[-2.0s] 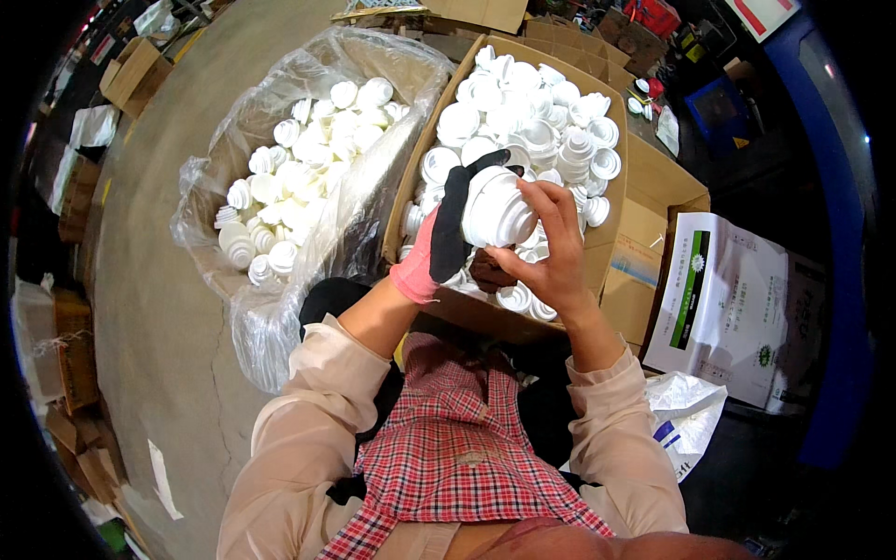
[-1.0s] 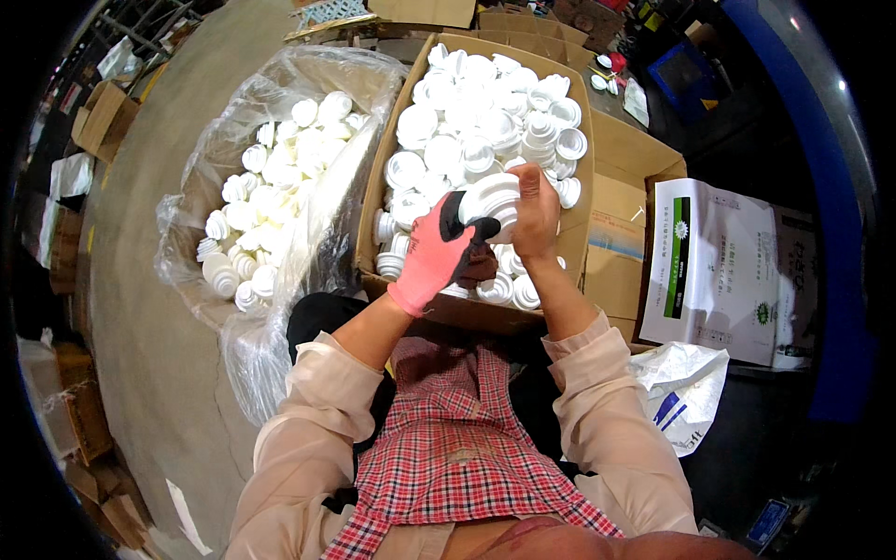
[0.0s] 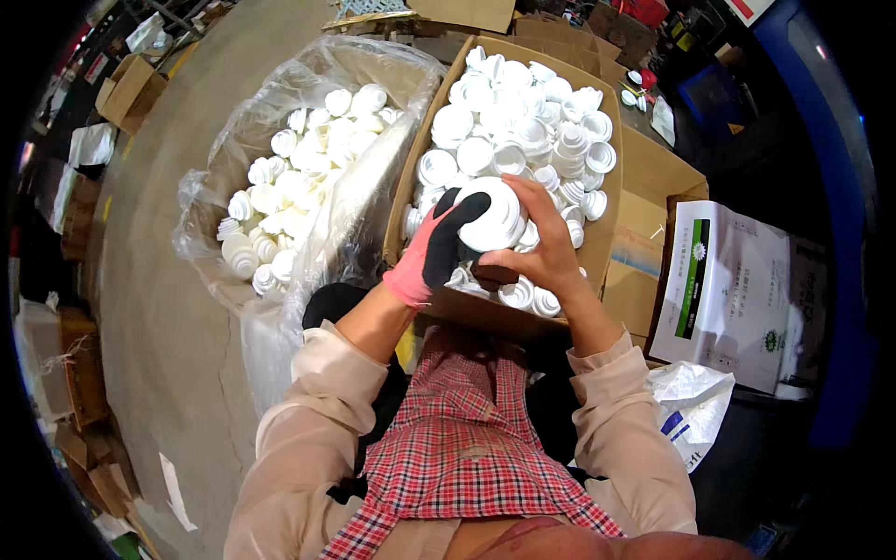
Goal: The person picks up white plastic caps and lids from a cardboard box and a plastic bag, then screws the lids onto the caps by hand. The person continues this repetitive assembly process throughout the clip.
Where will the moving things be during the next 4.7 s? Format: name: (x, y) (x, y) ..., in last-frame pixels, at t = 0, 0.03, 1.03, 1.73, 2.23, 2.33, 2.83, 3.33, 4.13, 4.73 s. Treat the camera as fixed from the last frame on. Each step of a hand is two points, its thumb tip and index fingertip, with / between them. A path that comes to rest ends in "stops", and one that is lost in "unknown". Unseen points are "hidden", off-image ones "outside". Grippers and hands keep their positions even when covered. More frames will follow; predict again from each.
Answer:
white ribbed cap with lid: (490, 214) (488, 210) (500, 246) hidden hidden hidden hidden hidden hidden hidden
white round plastic lid: hidden hidden hidden (637, 340) (640, 297) (640, 288) (640, 249) (527, 273) (436, 177) (448, 181)
brown cloth: (493, 273) (493, 273) (493, 273) (493, 273) (493, 273) (493, 273) (493, 273) (493, 273) (493, 273) (511, 190)
thin white plastic stick: hidden hidden hidden hidden hidden (604, 336) (648, 218) (536, 240) hidden hidden
left hand: (483, 206)/(495, 189) (483, 207)/(493, 188) (499, 282)/(493, 214) (431, 191)/(442, 176) (472, 204)/(474, 199) (471, 212)/(472, 204) (541, 266)/(543, 249) (512, 277)/(516, 245) (380, 152)/(450, 132) (475, 200)/(458, 157)
right hand: (484, 265)/(506, 177) (483, 264)/(505, 173) (508, 235)/(511, 224) (668, 253)/(664, 249) (594, 338)/(606, 336) (594, 343)/(609, 337) (628, 258)/(662, 231) (567, 260)/(562, 260) (561, 295)/(567, 273) (529, 211)/(527, 171)

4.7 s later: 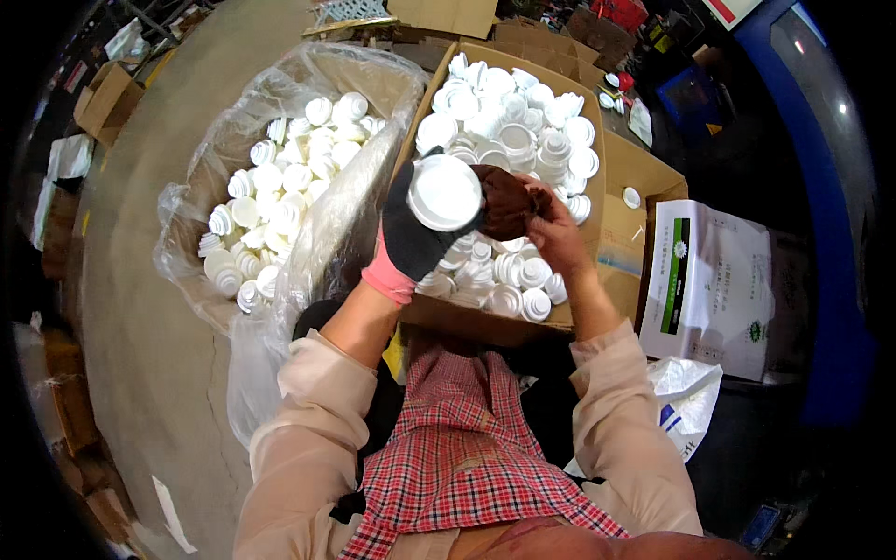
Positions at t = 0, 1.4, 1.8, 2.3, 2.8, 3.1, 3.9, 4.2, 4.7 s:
white round plastic lid: (444, 193) (445, 184) (434, 189) (468, 195) (467, 197) (473, 200) (478, 213) (481, 211) (525, 219)
white ribbed plastic cap: hidden hidden hidden (507, 267) (533, 198) (526, 212) (504, 217) (504, 217) (520, 229)
brown cloth: (507, 202) (460, 274) stops
left hand: (472, 212)/(453, 168) (381, 156)/(457, 150) (384, 166)/(444, 153) (434, 171)/(465, 155) (482, 224)/(484, 173) (487, 212)/(469, 170) (492, 245)/(494, 177) (512, 246)/(495, 178) (502, 256)/(488, 214)
right hand: (523, 221)/(521, 182) (533, 269)/(527, 251) (538, 265)/(538, 254) (511, 281)/(515, 253) (540, 239)/(546, 173) (520, 242)/(524, 181) (498, 252)/(512, 193) (497, 253)/(510, 194) (566, 191)/(534, 200)

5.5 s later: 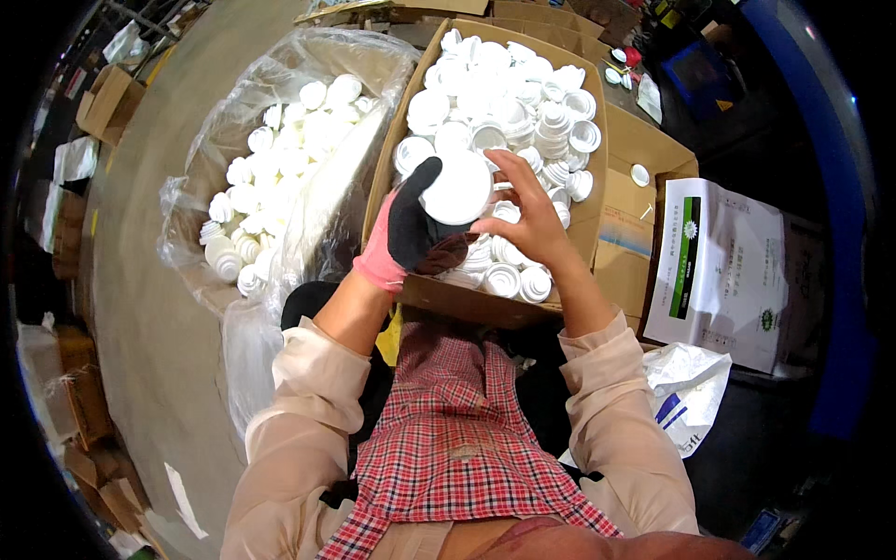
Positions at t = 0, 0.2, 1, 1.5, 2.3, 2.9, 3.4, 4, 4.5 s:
white round plastic lid: (455, 188) (429, 168) (417, 166) (434, 193) (448, 210) hidden hidden hidden hidden
white ribbed plastic cap: hidden hidden (423, 170) (434, 196) (447, 213) hidden hidden hidden hidden
brown cloth: (445, 256) (445, 256) (453, 196) (486, 209) (464, 230) (455, 238) (523, 222) (511, 226) (511, 226)
left hand: (428, 167)/(462, 164) (400, 158)/(424, 148) (421, 170)/(431, 161) (432, 189)/(439, 181) (436, 198)/(449, 188) (333, 164)/(358, 150) (343, 159)/(365, 142) (369, 176)/(386, 164) (410, 162)/(414, 171)
right hand: (475, 226)/(486, 159) (467, 231)/(468, 209) (463, 191)/(473, 178) (483, 205)/(479, 182) (447, 267)/(463, 179) (462, 253)/(457, 225) (558, 213)/(559, 214) (611, 202)/(609, 197) (628, 203)/(632, 193)

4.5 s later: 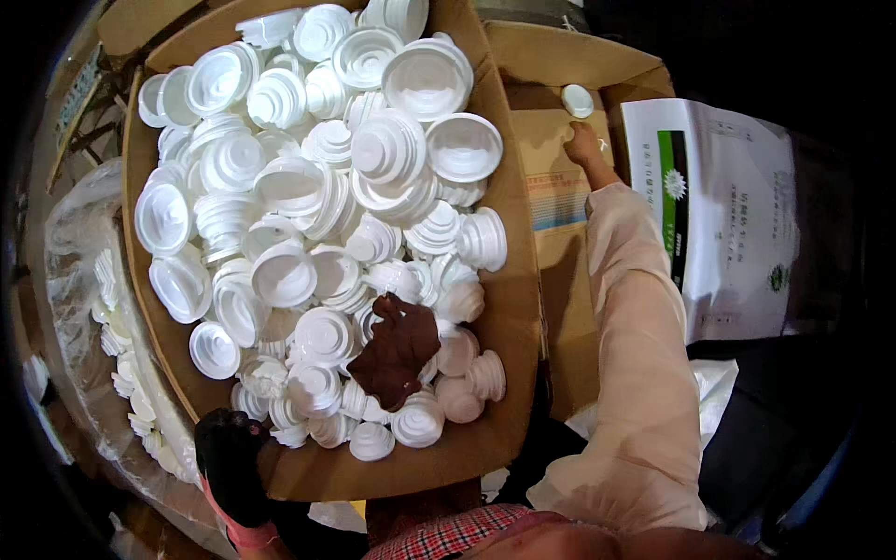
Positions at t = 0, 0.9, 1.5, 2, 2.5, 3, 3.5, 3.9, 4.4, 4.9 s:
white round plastic lid: (577, 99) (354, 549) (233, 541) (228, 548) (219, 545) (211, 541) (190, 538) outside outside outside
white ribbed plastic cap: hidden hidden hidden hidden hidden hidden (318, 337) (263, 514) outside outside
brown cloth: (395, 350) (397, 325) (398, 312) (316, 520) (323, 551) (339, 407) (372, 350) stops
left hand: (210, 441)/(223, 417) (242, 526)/(299, 462) (196, 528)/(210, 489) (202, 547)/(202, 491) (295, 512)/(283, 492) (169, 530)/(180, 507) (146, 517)/(155, 506) outside/(179, 553) (292, 559)/(233, 540) outside/(246, 558)
right hand: (566, 141)/(568, 122) (436, 501)/(415, 506) (402, 329)/(410, 290) (321, 534)/(300, 551) outside (326, 445)/(295, 433) (323, 354)/(306, 321) (296, 544)/(234, 487) outside outside

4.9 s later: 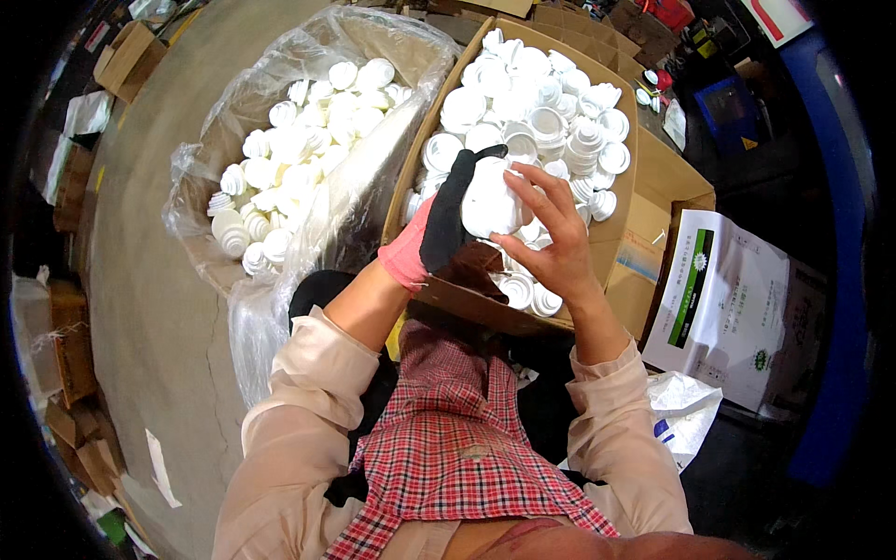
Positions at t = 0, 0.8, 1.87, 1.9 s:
white round plastic lid: (483, 197) (531, 205) hidden hidden
white ribbed plastic cap: (503, 200) (526, 212) hidden hidden
left hand: (501, 206)/(504, 162) (510, 218)/(501, 192) (523, 220)/(519, 200) (525, 223)/(521, 205)
right hand: (503, 239)/(509, 179) (581, 176)/(548, 172) (565, 369)/(563, 349) (567, 372)/(568, 351)

